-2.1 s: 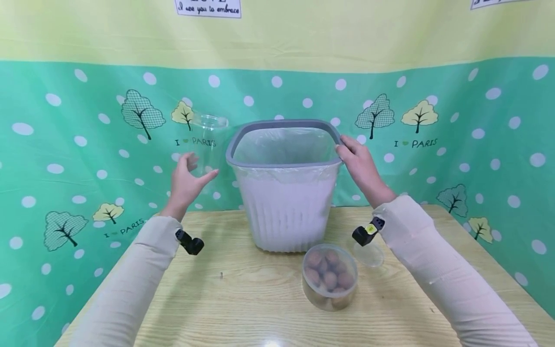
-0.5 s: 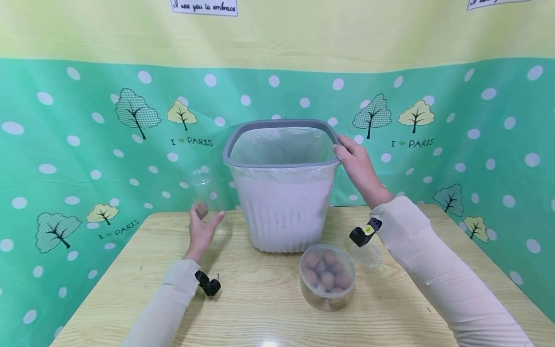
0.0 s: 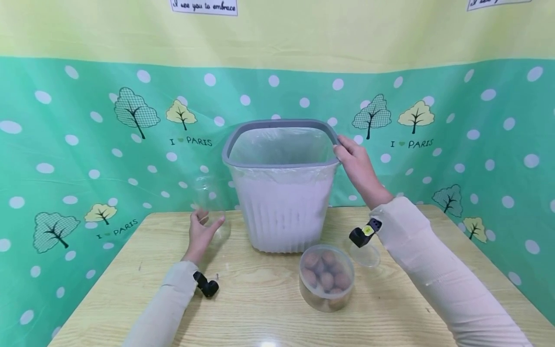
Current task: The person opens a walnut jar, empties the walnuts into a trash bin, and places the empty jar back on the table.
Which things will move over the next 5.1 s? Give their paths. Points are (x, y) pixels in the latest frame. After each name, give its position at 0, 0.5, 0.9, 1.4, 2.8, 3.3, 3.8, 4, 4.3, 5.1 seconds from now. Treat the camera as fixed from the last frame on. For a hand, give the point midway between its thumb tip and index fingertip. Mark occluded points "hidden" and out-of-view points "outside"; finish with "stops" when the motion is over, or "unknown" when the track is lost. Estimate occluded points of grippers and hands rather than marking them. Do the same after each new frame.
left hand: (207, 214) (206, 217) (207, 218) (202, 221) (224, 242) (251, 257) (273, 265) (284, 265) (298, 264) (312, 268)

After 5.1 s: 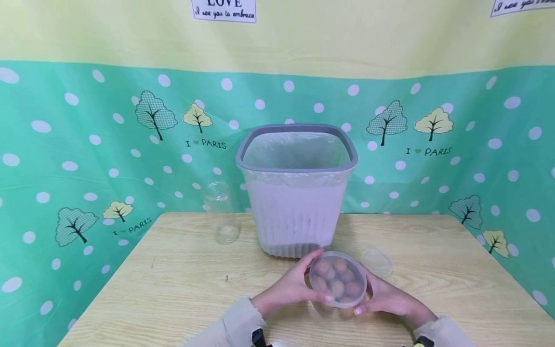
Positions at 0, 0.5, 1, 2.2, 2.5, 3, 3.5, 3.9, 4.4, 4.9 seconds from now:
clear lidded jar of walnuts: (337, 282) (338, 283) (338, 283) (328, 274) (323, 271) (314, 259) (305, 250) stops
left hand: (323, 274) (325, 277) (326, 276) (315, 270) (308, 266) (295, 256) (287, 249) (286, 245) stops
right hand: (346, 284) (348, 284) (346, 285) (336, 275) (331, 269) (324, 260) (314, 252) (311, 248) stops

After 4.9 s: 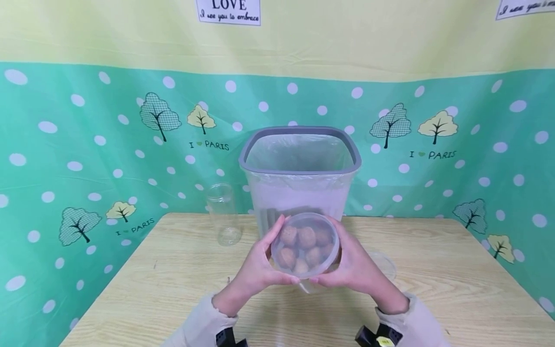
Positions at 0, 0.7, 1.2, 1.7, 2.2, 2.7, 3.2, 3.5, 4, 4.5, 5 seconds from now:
clear lidded jar of walnuts: (305, 249) (303, 248) (300, 244) (304, 243) (303, 253) (299, 260) (299, 261) (299, 263) (299, 264) (300, 259) (301, 258)
left hand: (288, 245) (287, 246) (285, 245) (280, 243) (278, 246) (277, 250) (278, 252) (278, 254) unknown
right hand: (310, 249) (308, 249) (304, 245) (307, 245) (310, 254) (306, 260) (305, 261) (305, 263) (304, 264) (306, 259) (307, 258)

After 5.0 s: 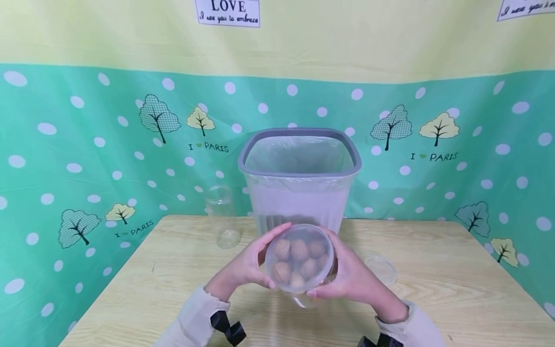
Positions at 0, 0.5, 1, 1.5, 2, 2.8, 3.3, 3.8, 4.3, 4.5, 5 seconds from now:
clear lidded jar of walnuts: (300, 261) (305, 254) (307, 250) (307, 248) (302, 258) (298, 272) (298, 273) (298, 271) (299, 265) (299, 261) (302, 257)
left hand: (280, 253) (287, 248) (290, 246) (288, 246) (276, 251) (275, 260) (275, 262) (277, 261) (278, 256) (280, 253) (284, 249)
right hand: (306, 261) (311, 253) (312, 250) (310, 248) (309, 257) (303, 269) (304, 269) (303, 267) (305, 262) (306, 259) (306, 256)

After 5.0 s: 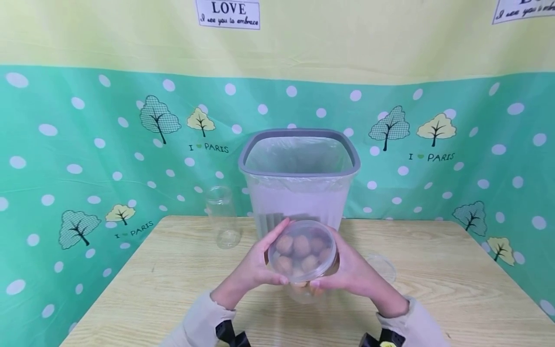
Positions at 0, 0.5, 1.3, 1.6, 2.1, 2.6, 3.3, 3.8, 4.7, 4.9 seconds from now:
clear lidded jar of walnuts: (303, 255) (305, 254) (310, 254) (312, 259) (309, 271) (309, 273) (309, 269) (311, 265) (311, 255) (311, 254)
left hand: (284, 248) (289, 248) (287, 252) (282, 252) (285, 258) (287, 261) (287, 259) (289, 258) (292, 253) (293, 252)
right hand: (306, 254) (310, 253) (313, 254) (319, 257) (317, 268) (316, 270) (316, 267) (317, 265) (316, 257) (316, 256)

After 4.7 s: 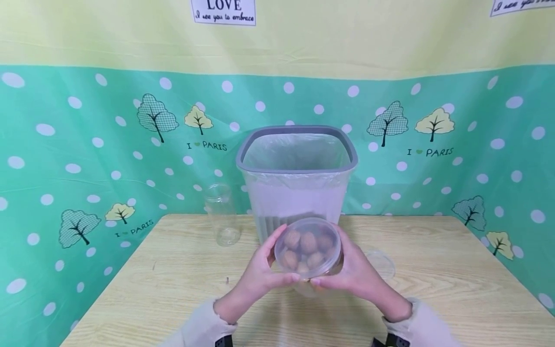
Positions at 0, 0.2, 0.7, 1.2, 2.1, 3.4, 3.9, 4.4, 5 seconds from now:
clear lidded jar of walnuts: (309, 252) (309, 250) (310, 248) (309, 256) (301, 267) (303, 260) (304, 254) (307, 256) (300, 275)
left hand: (289, 250) (291, 249) (288, 247) (277, 244) (278, 253) (281, 252) (284, 251) (280, 252) (274, 263)
right hand: (313, 253) (314, 252) (315, 250) (315, 256) (310, 265) (310, 260) (309, 256) (312, 257) (309, 274)

